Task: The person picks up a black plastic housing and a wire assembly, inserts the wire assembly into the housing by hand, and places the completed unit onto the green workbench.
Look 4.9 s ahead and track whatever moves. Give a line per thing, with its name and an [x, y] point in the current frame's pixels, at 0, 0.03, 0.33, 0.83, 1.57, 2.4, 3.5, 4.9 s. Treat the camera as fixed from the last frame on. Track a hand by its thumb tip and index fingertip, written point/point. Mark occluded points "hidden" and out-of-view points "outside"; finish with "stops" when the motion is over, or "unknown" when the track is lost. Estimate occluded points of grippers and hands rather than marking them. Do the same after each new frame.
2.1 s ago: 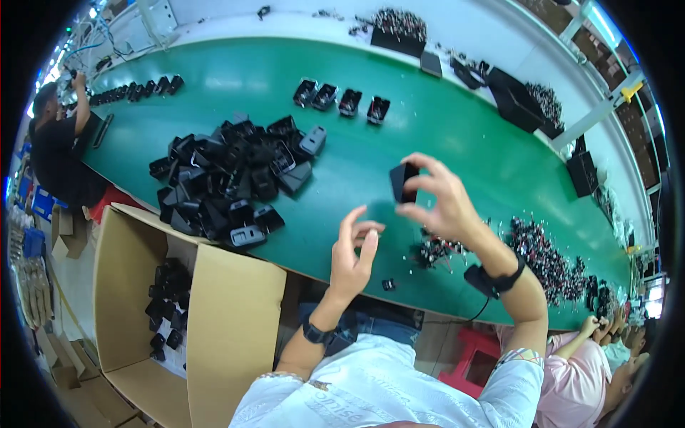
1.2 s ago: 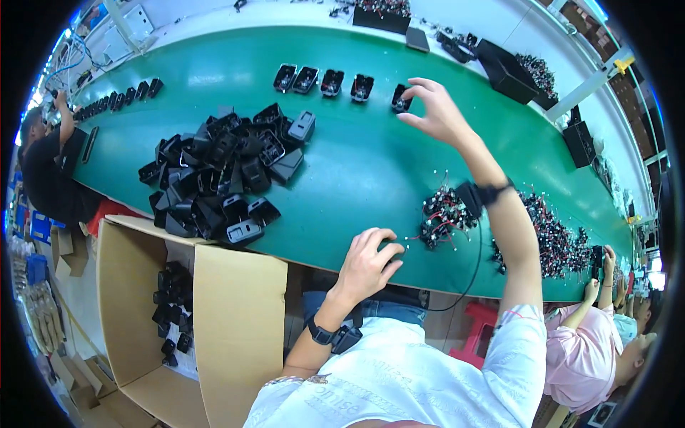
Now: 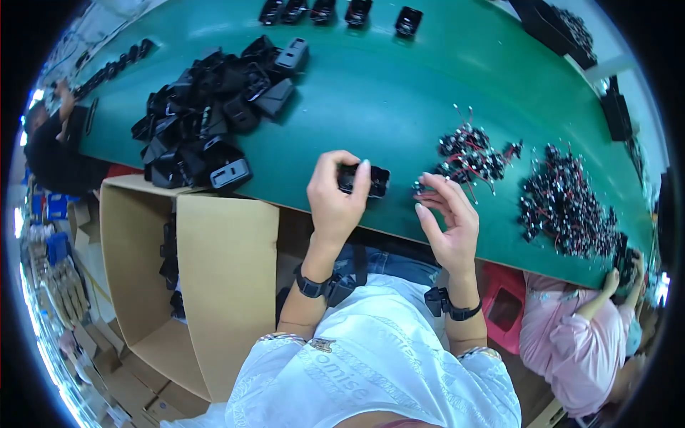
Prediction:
black plastic housing: [364, 181] [362, 178] [383, 173] [397, 190] [399, 196] [398, 209] [421, 194] [414, 31]
wire assembly with white plug: [420, 189] [417, 191] [413, 194] [406, 205] [404, 232] [400, 229] hidden hidden
left hand: [365, 164]/[352, 160] [362, 164]/[349, 163] [380, 195]/[369, 170] [402, 215]/[400, 195] [401, 236]/[398, 216] [407, 242]/[411, 179] [433, 225]/[410, 173] [378, 176]/[375, 166]
right hand: [418, 209]/[426, 186] [418, 210]/[426, 186] [417, 202]/[423, 190] [412, 210]/[417, 195] [406, 239]/[409, 226] [406, 229]/[410, 223] [458, 215]/[427, 201] [415, 47]/[425, 38]

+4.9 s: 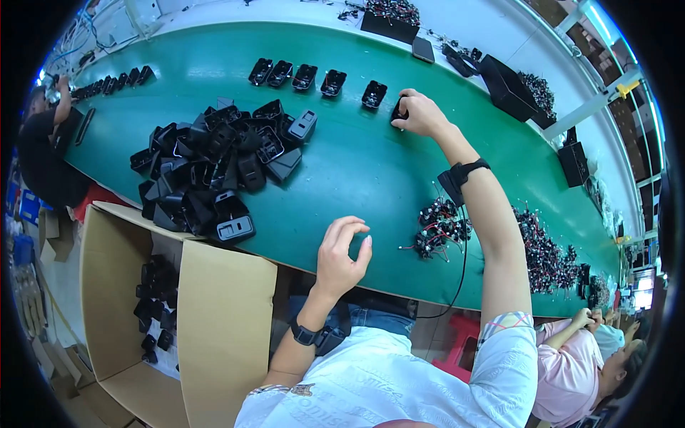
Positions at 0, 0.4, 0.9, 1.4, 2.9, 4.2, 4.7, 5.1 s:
black plastic housing: [284, 164] [284, 164] [277, 173] [355, 203] [372, 258] [399, 273] [396, 271] [388, 273]
wire assembly with white plug: hidden hidden hidden hidden [417, 251] [410, 267] [405, 268] [385, 293]
left hand: [366, 239]/[364, 231] [366, 238]/[364, 232] [366, 239]/[364, 233] [362, 242]/[339, 220] [370, 256]/[376, 231] [405, 275]/[407, 256] [395, 277]/[398, 253] [368, 251]/[394, 250]
right hand: [396, 124]/[405, 116] [409, 123]/[410, 112] [289, 182]/[283, 155] [353, 230]/[369, 205] [423, 251]/[430, 246] [411, 278]/[417, 269] [408, 274]/[415, 269] [387, 296]/[396, 289]

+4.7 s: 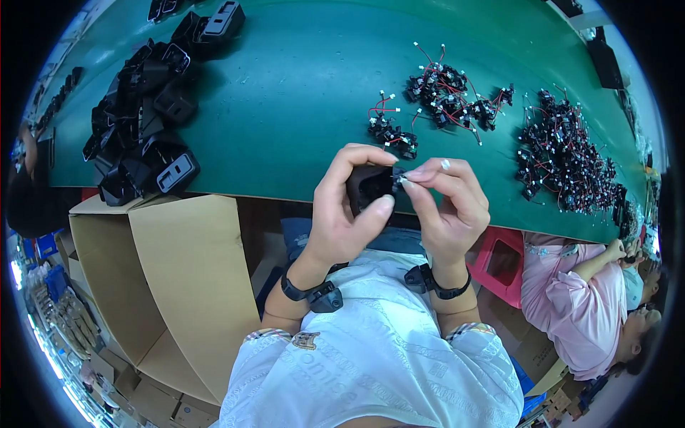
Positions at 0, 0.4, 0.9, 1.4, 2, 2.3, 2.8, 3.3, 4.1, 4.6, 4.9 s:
black plastic housing: [372, 193] [362, 196] [362, 197] [357, 196] [362, 200] [366, 203] [370, 196] [411, 186] outside outside outside
wire assembly with white plug: [397, 179] [370, 220] [367, 212] [369, 208] [358, 222] [359, 213] [365, 212] hidden hidden hidden hidden
left hand: [382, 196]/[384, 156] [332, 161]/[378, 152] [335, 167]/[371, 160] [329, 164]/[369, 159] [336, 164]/[378, 165] [341, 167]/[382, 169] [344, 160]/[365, 152] [398, 198]/[396, 143] [349, 139]/[344, 123] [351, 138]/[345, 127] [348, 141]/[340, 125]
right hand: [405, 186]/[414, 179] [374, 223]/[383, 214] [374, 216]/[381, 210] [377, 213]/[385, 209] [363, 228]/[368, 220] [366, 221]/[368, 213] [368, 231]/[368, 203] [435, 232]/[417, 200] outside outside [212, 171]/[200, 144]

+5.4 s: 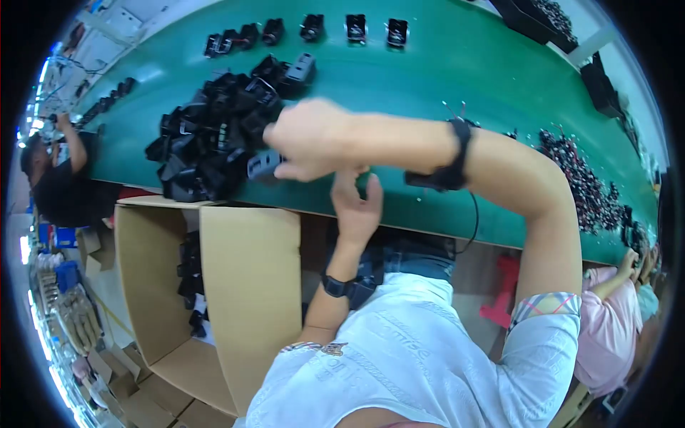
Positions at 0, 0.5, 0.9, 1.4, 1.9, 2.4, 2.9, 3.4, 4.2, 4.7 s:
black plastic housing: [267, 166] [386, 209] [400, 194] [419, 185] [408, 208] [407, 200] [401, 202] [402, 201] [405, 192] [422, 188]
wire assembly with white plug: hidden hidden [447, 188] [467, 184] [434, 204] [427, 201] [421, 223] [401, 225] hidden hidden
left hand: [378, 177]/[366, 159] [375, 190]/[391, 179] [396, 183]/[396, 167] [411, 188]/[408, 158] [409, 199]/[421, 194] [419, 213]/[419, 195] [386, 182]/[407, 179] [392, 183]/[404, 183] [379, 174]/[396, 155] [431, 217]/[416, 170]
right hand: [292, 170]/[298, 146] [413, 223]/[414, 221] [440, 196]/[448, 171] [463, 194]/[469, 180] [435, 211]/[439, 201] [432, 207]/[432, 197] [424, 223]/[428, 216] [409, 234]/[409, 224] [422, 231]/[424, 207] [456, 207]/[425, 188]

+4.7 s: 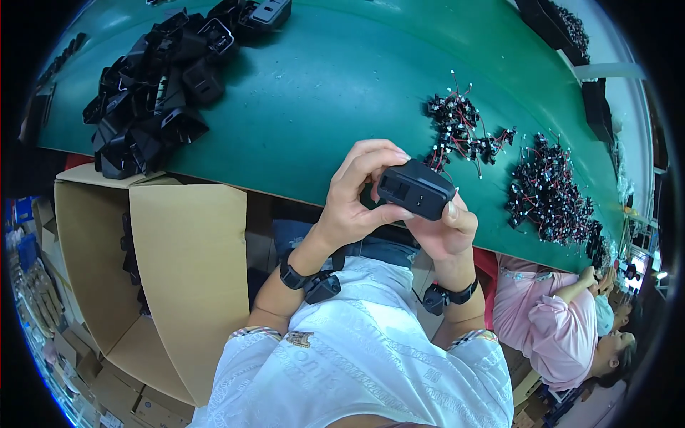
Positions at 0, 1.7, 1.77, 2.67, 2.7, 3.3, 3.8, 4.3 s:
black plastic housing: [415, 189] outside stops
black plastic housing: [270, 12] [302, 23] [315, 34] [385, 170] [386, 169] [381, 172] [373, 187] [373, 180]
wire assembly with white plug: hidden hidden hidden [459, 165] [463, 164] [409, 188] [403, 203] [402, 211]
left hand: [411, 214]/[402, 156] [382, 174]/[377, 149] [373, 174]/[360, 144] [349, 162]/[372, 137] [351, 163]/[372, 137] [397, 189]/[387, 138] [394, 210]/[378, 150] [364, 185]/[374, 141]
right hand: [447, 212]/[409, 178] [324, 35]/[311, 12] [343, 48]/[330, 23] [444, 165]/[450, 155] [449, 163]/[456, 154] [407, 198]/[416, 186] [407, 212]/[414, 200] [406, 212]/[414, 207]

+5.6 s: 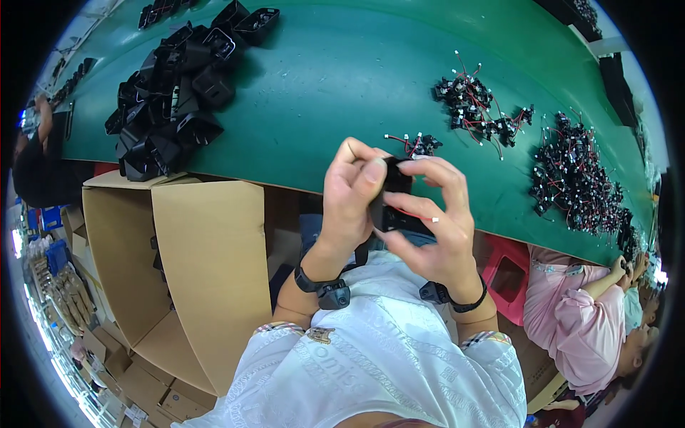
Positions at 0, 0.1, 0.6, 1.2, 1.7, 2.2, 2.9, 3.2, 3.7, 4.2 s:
black plastic housing: [392, 196] [393, 198] [416, 184] [395, 180] [397, 182] [395, 179] [395, 187] [402, 183] [402, 164] [482, 47]
left hand: [373, 163]/[377, 160] [387, 168]/[377, 159] [403, 166]/[381, 174] [386, 175]/[388, 140] [383, 170]/[388, 147] [378, 173]/[385, 142] [382, 174]/[386, 149] [393, 172]/[394, 145] [389, 172]/[384, 118] [396, 15]/[428, 12]
right hand: [390, 230]/[390, 201] [396, 228]/[396, 202] [438, 222]/[417, 199] [428, 205]/[399, 201] [430, 200]/[401, 184] [424, 205]/[401, 184] [415, 212]/[412, 175] [420, 208]/[424, 156] [427, 212]/[436, 153] [502, 107]/[497, 49]

